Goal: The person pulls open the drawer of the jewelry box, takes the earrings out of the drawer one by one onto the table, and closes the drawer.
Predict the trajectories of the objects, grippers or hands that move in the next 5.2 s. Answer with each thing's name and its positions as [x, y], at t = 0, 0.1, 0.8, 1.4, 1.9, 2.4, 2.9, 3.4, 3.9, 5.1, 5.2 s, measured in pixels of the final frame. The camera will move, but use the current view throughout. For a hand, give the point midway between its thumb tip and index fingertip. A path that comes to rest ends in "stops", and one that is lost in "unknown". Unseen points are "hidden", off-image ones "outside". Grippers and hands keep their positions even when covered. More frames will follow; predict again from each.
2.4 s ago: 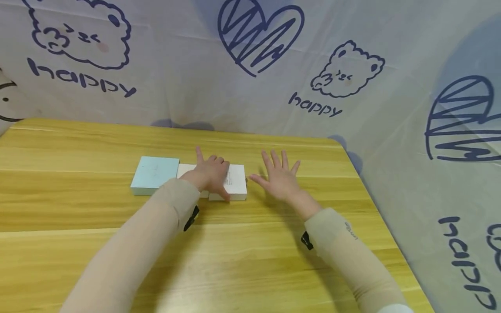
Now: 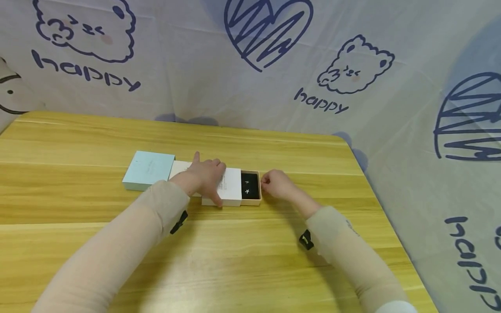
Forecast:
peach drawer with black lining: [250, 188] [251, 188] [253, 188] [255, 187] [261, 187] stops
small silver star earring: [247, 182] [248, 182] [254, 182] [256, 182] [264, 183] stops
small silver star earring: [247, 191] [248, 191] [254, 191] [256, 191] [265, 192] stops
right hand: [260, 185] [262, 185] [266, 186] [269, 185] [277, 186] [279, 186] [277, 186] [273, 177] [261, 183] stops

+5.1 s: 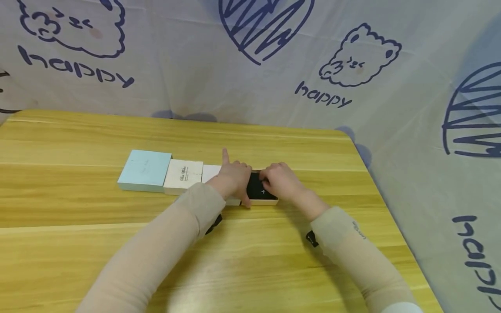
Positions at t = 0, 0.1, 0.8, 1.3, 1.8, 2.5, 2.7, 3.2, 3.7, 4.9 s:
small silver star earring: [262, 181] [262, 181] [275, 169] [281, 172] [281, 176] stops
right hand: [260, 181] [260, 180] [272, 169] [280, 173] [279, 176] [278, 175] [278, 174] [275, 167] [261, 186] [262, 190]

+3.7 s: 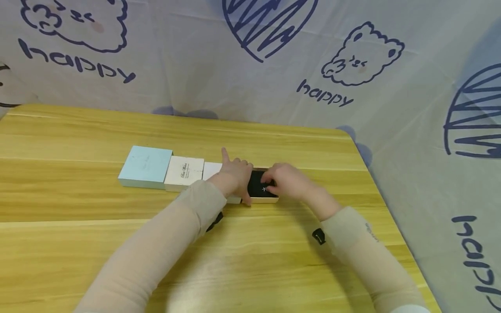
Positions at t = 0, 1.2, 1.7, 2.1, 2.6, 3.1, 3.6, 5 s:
small silver star earring: [265, 189] [263, 187] [263, 186] [262, 187] [265, 187] [267, 187] [282, 179] [288, 184]
right hand: [262, 184] [262, 188] [263, 187] [263, 187] [267, 187] [269, 186] [282, 178] [287, 183]

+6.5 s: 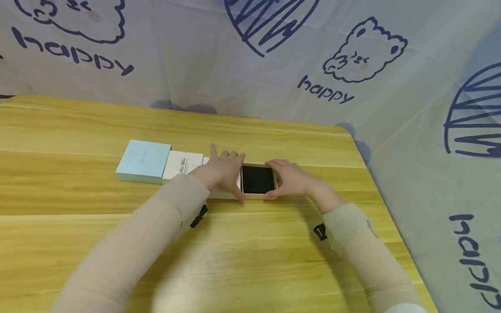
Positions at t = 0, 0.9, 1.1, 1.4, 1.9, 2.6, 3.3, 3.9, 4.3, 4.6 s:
left hand: [244, 176] [225, 178] [224, 178] [224, 178] [226, 180] [227, 181] [220, 179] stops
right hand: [262, 178] [264, 179] [264, 179] [263, 178] [262, 179] [253, 179] [247, 179] stops

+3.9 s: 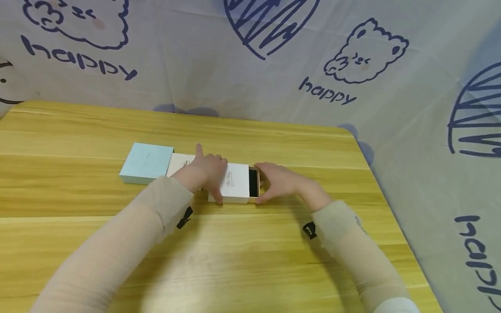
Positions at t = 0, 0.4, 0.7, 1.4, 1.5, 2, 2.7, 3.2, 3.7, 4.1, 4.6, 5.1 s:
white jewelry box sleeve: [229, 182] [230, 182] [230, 182] [229, 182] [229, 182] [241, 168] [242, 152] stops
cream jewelry box sleeve: [186, 170] [186, 170] [186, 170] [186, 170] [186, 170] [186, 170] [186, 170] [187, 171] [191, 174] [208, 181] [221, 185] [224, 187]
left hand: [224, 182] [224, 182] [224, 182] [224, 182] [225, 181] [232, 171] [230, 168] [206, 172] [196, 174] [213, 180] [227, 186] [228, 187]
right hand: [253, 181] [253, 180] [251, 180] [240, 184] [240, 184] [249, 171] [250, 155] [250, 156] [254, 160] [256, 160] [253, 159] [245, 178]

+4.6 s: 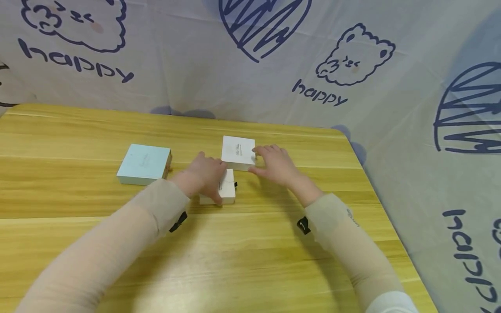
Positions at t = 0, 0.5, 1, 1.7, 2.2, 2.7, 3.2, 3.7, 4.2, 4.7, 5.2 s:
cream jewelry box sleeve: [218, 185] [220, 187] [220, 186] [220, 187] [219, 187] [220, 187] [220, 186] [220, 186] [214, 185] [207, 184] [207, 183]
left hand: [223, 186] [224, 186] [224, 186] [223, 187] [224, 187] [224, 187] [224, 187] [224, 186] [217, 186] [211, 184] [232, 184]
right hand: [248, 159] [241, 178] [237, 184] [240, 183] [245, 185] [250, 184] [255, 183] [260, 183] stops

